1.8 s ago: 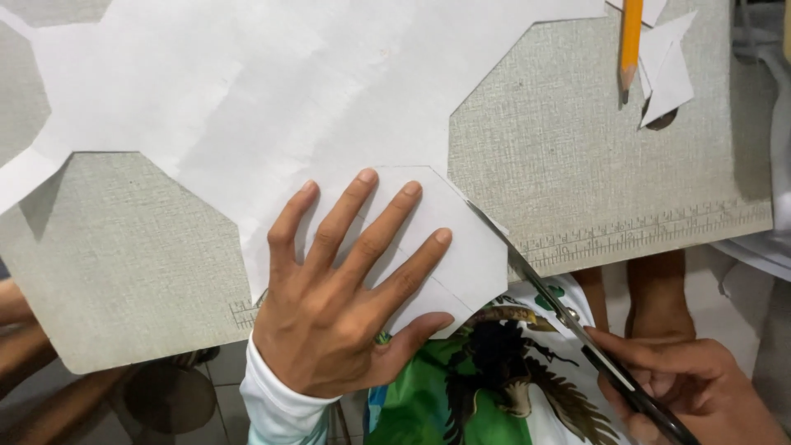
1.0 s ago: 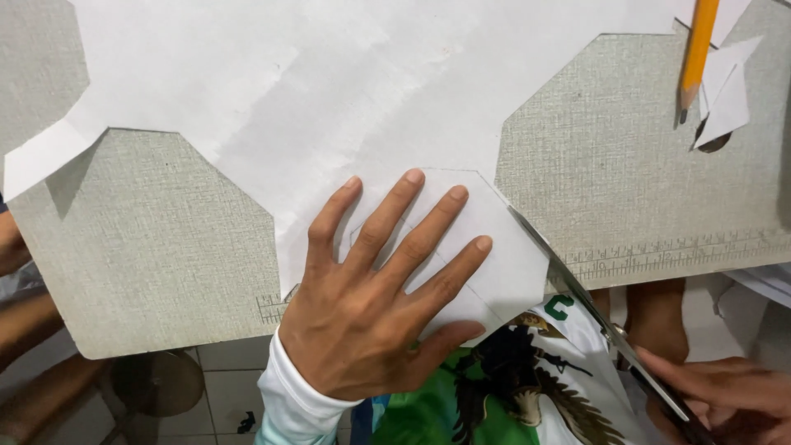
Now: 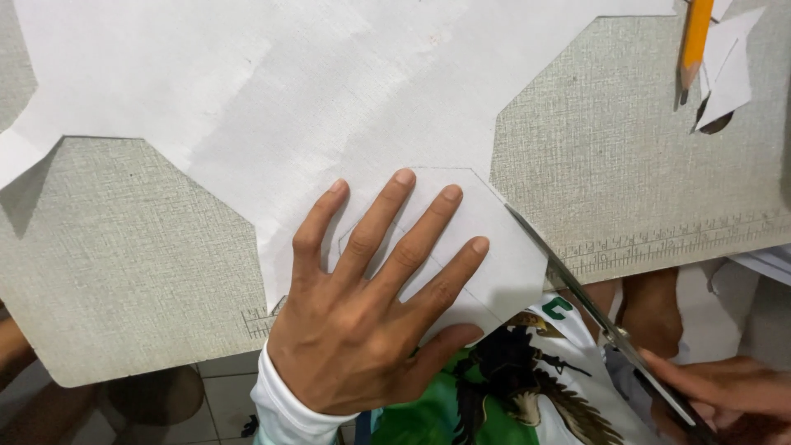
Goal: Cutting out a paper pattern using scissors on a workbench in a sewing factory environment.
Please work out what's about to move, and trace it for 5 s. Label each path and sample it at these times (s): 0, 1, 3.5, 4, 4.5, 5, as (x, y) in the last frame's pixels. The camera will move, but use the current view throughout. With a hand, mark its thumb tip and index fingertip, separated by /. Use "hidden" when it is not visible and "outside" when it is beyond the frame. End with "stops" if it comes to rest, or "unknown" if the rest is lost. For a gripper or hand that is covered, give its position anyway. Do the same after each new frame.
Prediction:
black-handled scissors: (614, 333) (626, 336) hidden hidden (649, 287) (665, 311)
large white paper sheet: (315, 87) (315, 87) (315, 87) (315, 87) (315, 87) (310, 113)
octagonal white paper piece: (445, 260) (445, 260) (445, 260) (445, 260) (445, 260) (423, 315)
left hand: (491, 327)/(482, 241) (482, 325)/(476, 245) (487, 328)/(480, 248) (482, 334)/(477, 254) (367, 278)/(386, 231) (335, 344)/(314, 275)

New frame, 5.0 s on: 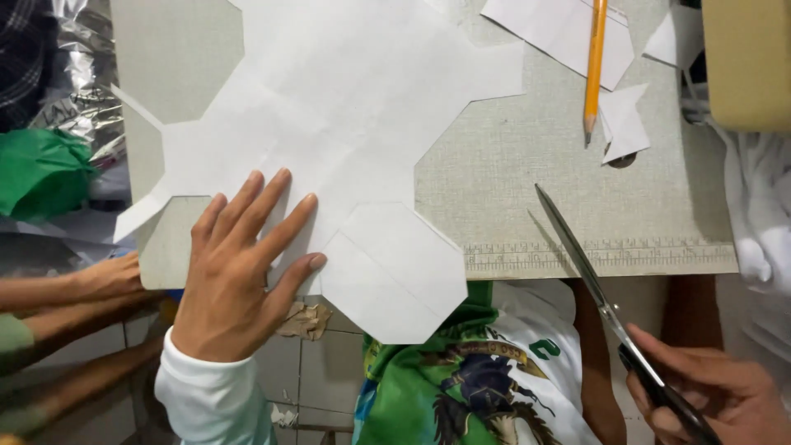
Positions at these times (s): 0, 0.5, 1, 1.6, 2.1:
black-handled scissors: (608, 311) (608, 299) (635, 305) (607, 307) (605, 323)
large white paper sheet: (331, 111) (196, 172) (244, 209) (314, 260) (361, 260)
octagonal white paper piece: (393, 272) (417, 158) (454, 101) (440, 122) (453, 126)
left hand: (318, 257)/(312, 200) (352, 247)/(304, 228) (422, 233)/(353, 151) (423, 271)/(340, 254) (422, 266)/(499, 93)
right hand: (644, 421)/(633, 323) (644, 407)/(629, 315) (692, 363)/(645, 318) (655, 403)/(622, 320) (639, 418)/(620, 330)

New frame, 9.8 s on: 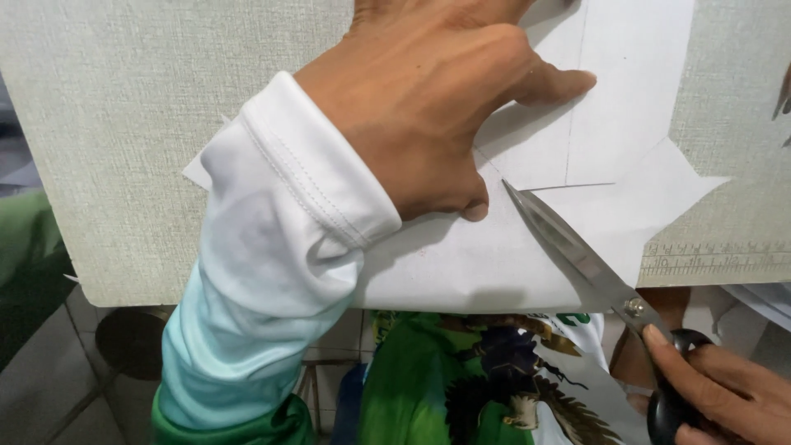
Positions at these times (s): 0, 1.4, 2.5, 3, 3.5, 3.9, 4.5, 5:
black-handled scissors: (632, 305) (623, 306) hidden hidden (570, 272) (575, 271) (575, 259) (575, 266)
left hand: (471, 210)/(572, 66) (459, 206)/(585, 75) (466, 189)/(581, 60) (463, 183)/(580, 57) (476, 216)/(582, 96) (480, 215)/(587, 92) (481, 217)/(593, 89) (484, 221)/(598, 98)
right hand: (671, 411)/(643, 327) (659, 428)/(642, 326) unknown

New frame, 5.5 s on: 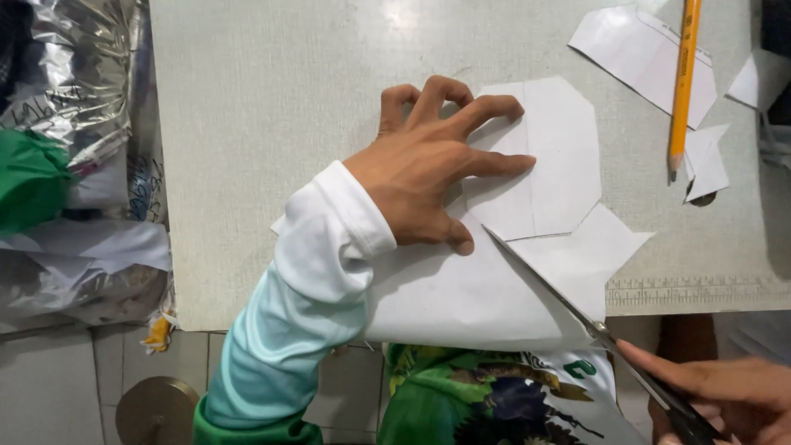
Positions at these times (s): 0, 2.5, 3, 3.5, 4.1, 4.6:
black-handled scissors: (597, 330) hidden hidden (630, 337) (612, 330) (604, 323)

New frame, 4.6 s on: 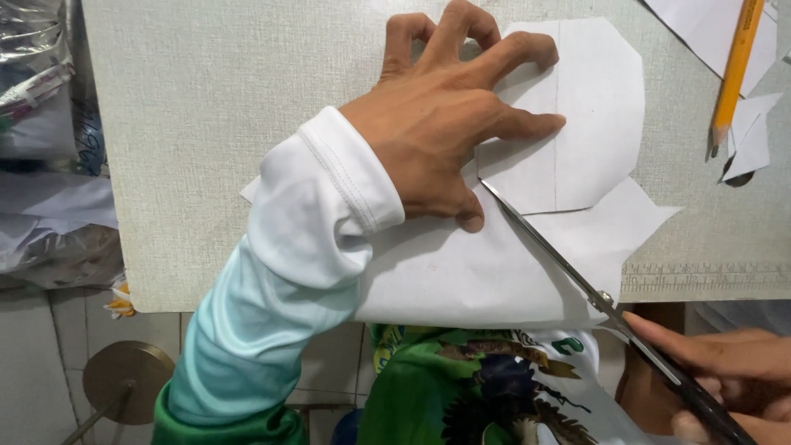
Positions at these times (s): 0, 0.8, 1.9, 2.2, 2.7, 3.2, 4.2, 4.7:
black-handled scissors: (601, 302) (598, 302) (675, 282) (747, 217) (756, 134) (726, 138) outside outside
large white paper sheet: (451, 269) (451, 269) (494, 249) (523, 237) (571, 238) stops
octagonal white paper piece: (557, 116) (557, 116) (533, 20) outside outside outside outside outside
left hand: (466, 231)/(552, 141) (466, 231)/(553, 139) (460, 188)/(532, 31) (486, 117)/(542, 28) (569, 29)/outside outside unknown
right hand: (668, 411)/(626, 307) (663, 411)/(625, 311) (688, 392)/(701, 313) (697, 333)/(778, 258) (709, 260)/(775, 180) (686, 267)/(737, 165) (737, 267)/outside (764, 272)/outside

